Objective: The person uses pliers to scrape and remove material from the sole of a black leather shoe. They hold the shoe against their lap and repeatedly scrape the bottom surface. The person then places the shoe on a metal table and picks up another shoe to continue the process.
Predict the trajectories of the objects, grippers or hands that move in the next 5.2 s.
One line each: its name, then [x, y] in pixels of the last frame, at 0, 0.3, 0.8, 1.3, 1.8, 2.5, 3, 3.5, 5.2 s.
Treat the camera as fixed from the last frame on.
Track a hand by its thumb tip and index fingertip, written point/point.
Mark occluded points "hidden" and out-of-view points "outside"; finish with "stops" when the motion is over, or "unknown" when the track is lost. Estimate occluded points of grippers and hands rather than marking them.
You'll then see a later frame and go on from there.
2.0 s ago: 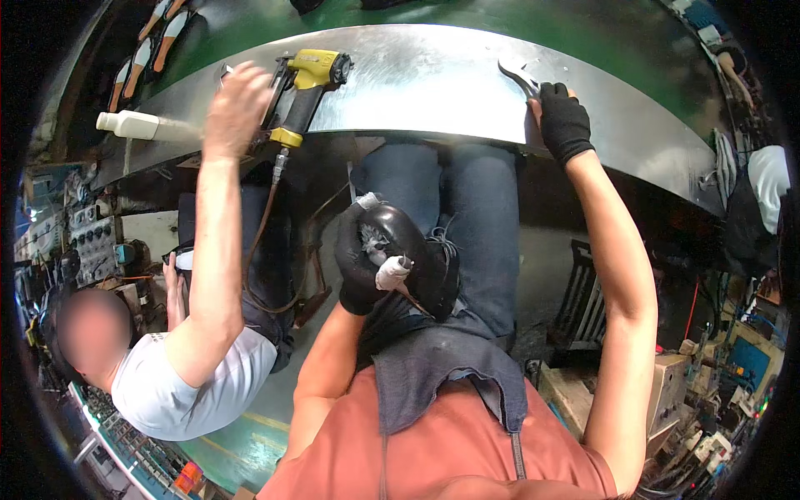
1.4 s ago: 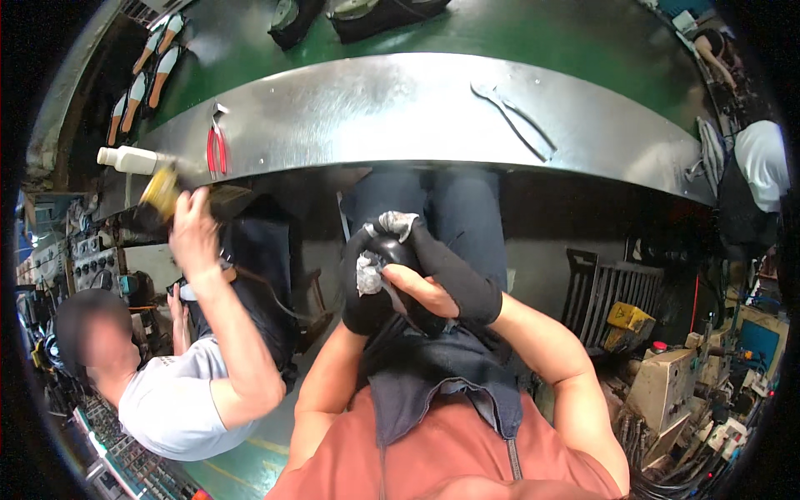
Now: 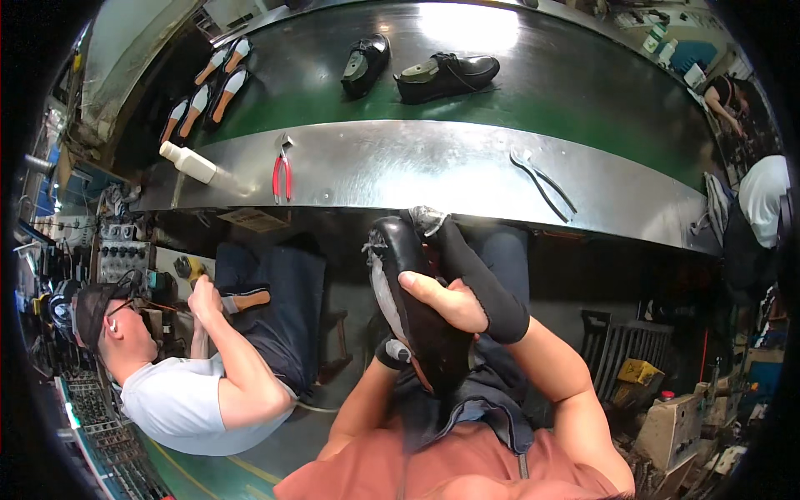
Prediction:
black leather shoe: [415, 300] [423, 299] [442, 307] [461, 307] [482, 306] [486, 221] [535, 104] [541, 114] [541, 114]
black leather shoe: [446, 76] [446, 76] [446, 76] [446, 76] [446, 76] [446, 76] [446, 76] [431, 81] [499, 100]
black leather shoe: [365, 65] [365, 65] [365, 65] [365, 65] [365, 65] [365, 65] [365, 65] [365, 65] [345, 69]
right hand: [406, 279]/[408, 218] [417, 282]/[422, 219] [445, 294]/[447, 240] [487, 278]/[468, 245] [516, 260]/[504, 234] [568, 251]/[554, 233] [432, 340]/[438, 328] [432, 337]/[434, 332] [429, 344]/[433, 334]

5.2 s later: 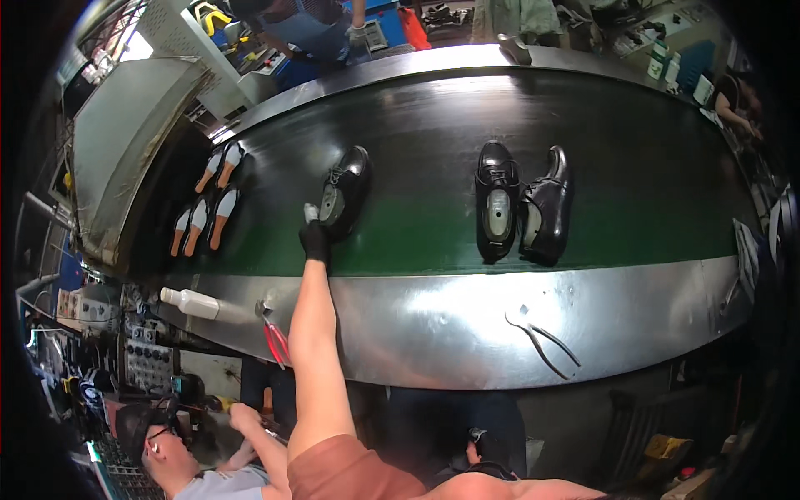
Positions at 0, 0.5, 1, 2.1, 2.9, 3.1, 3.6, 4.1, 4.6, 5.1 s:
black leather shoe: [546, 207] [546, 207] [546, 207] [562, 195] [495, 219] [364, 258] [306, 313] stops
black leather shoe: [345, 190] [379, 192] [369, 204] [459, 213] stops
black leather shoe: [222, 217] [222, 217] [222, 217] [222, 217] [222, 217] [222, 217] [222, 217] [238, 216] [232, 209] outside
left hand: [320, 209]/[319, 215] [378, 208]/[357, 202] [366, 262]/[373, 256] [578, 240]/[560, 199] [483, 240]/[492, 232] [361, 271]/[360, 255] [319, 342]/[289, 312] [244, 245]/[218, 240] [245, 230]/[255, 226] outside/[457, 461]
right hand: [469, 446]/[473, 435] [469, 442]/[473, 432] [465, 445]/[468, 442] [475, 447]/[478, 438] [489, 456]/[489, 446] [480, 458]/[477, 448] [454, 423]/[452, 417] [422, 355]/[411, 331] [405, 348]/[398, 323] [443, 496]/[475, 441]

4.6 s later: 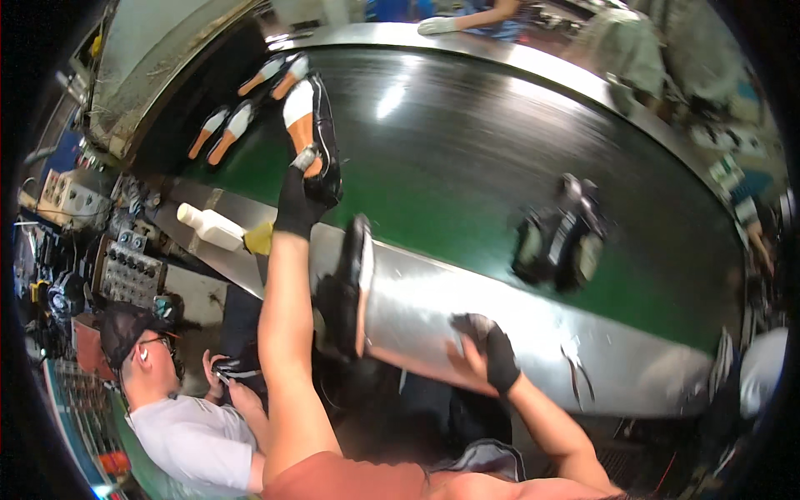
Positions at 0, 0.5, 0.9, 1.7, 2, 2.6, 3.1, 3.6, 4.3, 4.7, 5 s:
metal lasting pliers: [576, 372] [576, 372] [576, 372] [576, 372] [576, 372] [576, 372] [557, 388] [468, 477] outside [467, 498] [474, 496]
black leather shoe: [311, 135] [490, 490] outside [457, 468] [436, 484] [491, 456] [474, 463] [473, 489] [452, 492] [456, 486] [469, 499]
left hand: [302, 163]/[313, 160] [463, 496]/[470, 460] outside [450, 485]/[437, 458] [439, 491]/[441, 464] [491, 421]/[498, 393] [447, 430]/[439, 408] [447, 458]/[442, 434] [424, 488]/[419, 469] [435, 494]/[440, 472] outside/[441, 480]
right hand: [454, 349]/[458, 325] [462, 491]/[502, 446] outside/[454, 472] [479, 450]/[490, 421] [467, 466]/[482, 435] [559, 388]/[578, 378] [548, 401]/[544, 402] [465, 489]/[446, 477] outside outside outside

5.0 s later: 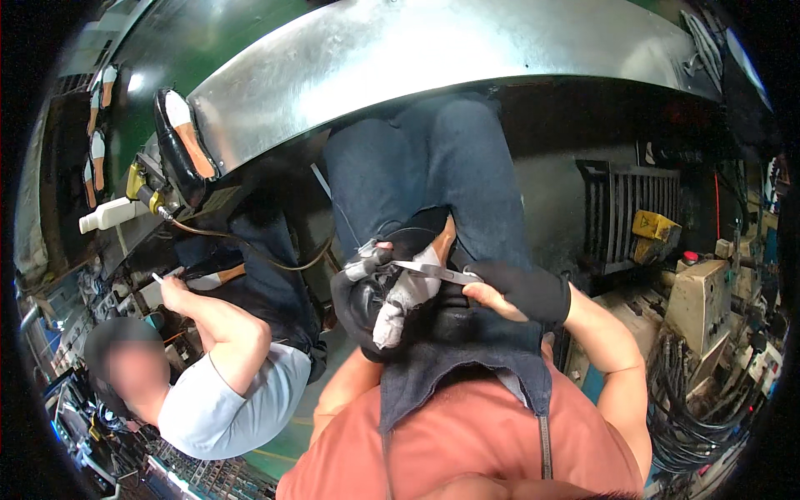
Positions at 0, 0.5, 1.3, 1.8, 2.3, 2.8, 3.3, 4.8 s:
metal lasting pliers: [440, 272] [474, 300] [482, 272] [456, 316] [431, 294] [446, 276] [465, 275] [453, 266]
black leather shoe: [406, 275] [428, 265] [445, 256] [426, 260] [409, 228] [418, 210] [424, 210] [409, 219]
left hand: [427, 318]/[392, 270] [459, 315]/[430, 288] [480, 315]/[442, 271] [437, 330]/[395, 291] [415, 306]/[375, 273] [433, 291]/[423, 265] [433, 294]/[432, 274] [421, 285]/[425, 279]
right hand: [467, 296]/[474, 293] [499, 317]/[489, 317] [505, 283]/[515, 288] [476, 330]/[466, 322] [463, 307]/[468, 295] [472, 288]/[480, 274] [492, 282]/[496, 262] [473, 263]/[480, 239]

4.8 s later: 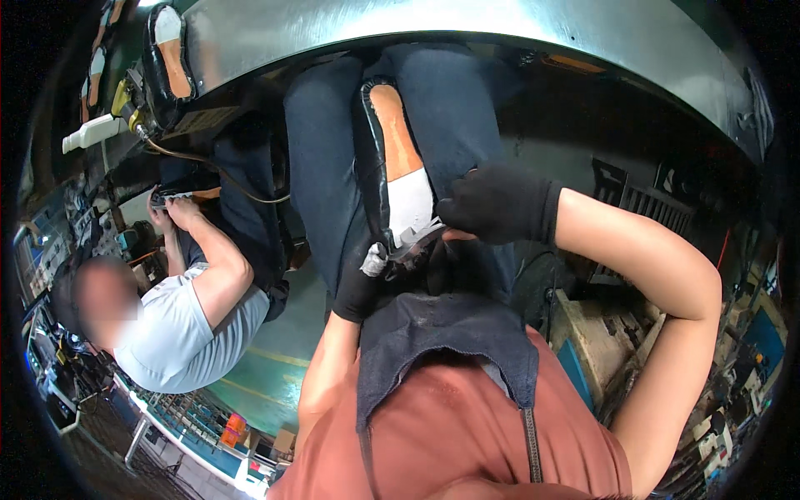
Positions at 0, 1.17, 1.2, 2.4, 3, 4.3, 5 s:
metal lasting pliers: [422, 236] [439, 213] [434, 215] [460, 186] [442, 216] [409, 238] [365, 63]
black leather shoe: [392, 169] [400, 160] [399, 160] [405, 159] [400, 168] [307, 219] [354, 154]
left hand: [389, 245]/[396, 238] [419, 246]/[390, 210] [419, 246]/[392, 210] [420, 227]/[396, 205] [422, 247]/[392, 215] [318, 231]/[274, 210] [335, 130]/[320, 92]
right hand: [449, 236]/[465, 211] [477, 212]/[504, 205] [473, 214]/[500, 207] [476, 190]/[500, 205] [468, 223]/[482, 217] [433, 258]/[421, 253] [358, 141]/[363, 99]

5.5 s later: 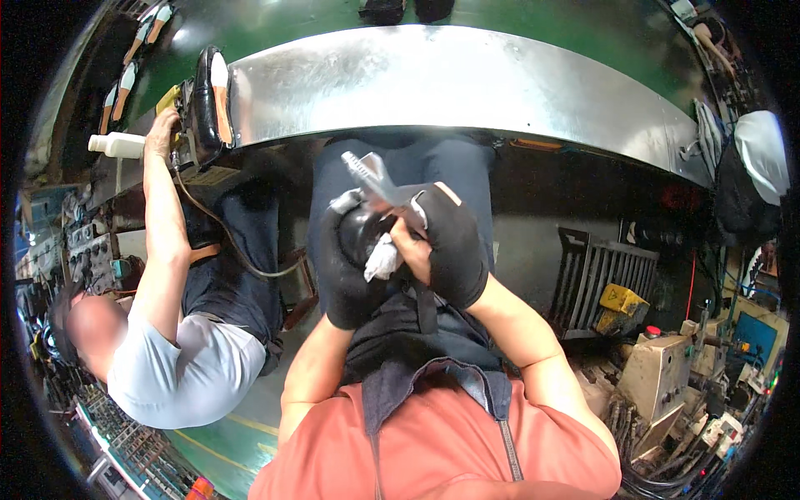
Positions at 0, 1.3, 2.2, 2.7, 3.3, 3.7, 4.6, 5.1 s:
metal lasting pliers: [385, 190] [423, 293] [426, 309] [436, 284] [445, 295] [448, 305] [432, 288] [441, 272]
black leather shoe: [372, 237] [373, 251] [381, 269] [381, 268] [388, 269] [395, 269] [397, 254] [387, 249]
left hand: [394, 239]/[359, 202] [397, 277]/[374, 232] [408, 302]/[386, 254] [400, 281]/[369, 241] [411, 295]/[385, 254] [424, 306]/[386, 258] [404, 282]/[392, 248] [404, 278]/[395, 234]
right hand: [395, 225]/[404, 210] [437, 301]/[423, 325] [438, 321]/[441, 344] [459, 301]/[451, 312] [458, 311]/[464, 327] [459, 323]/[463, 336] [450, 296]/[444, 322] [466, 290]/[468, 298]

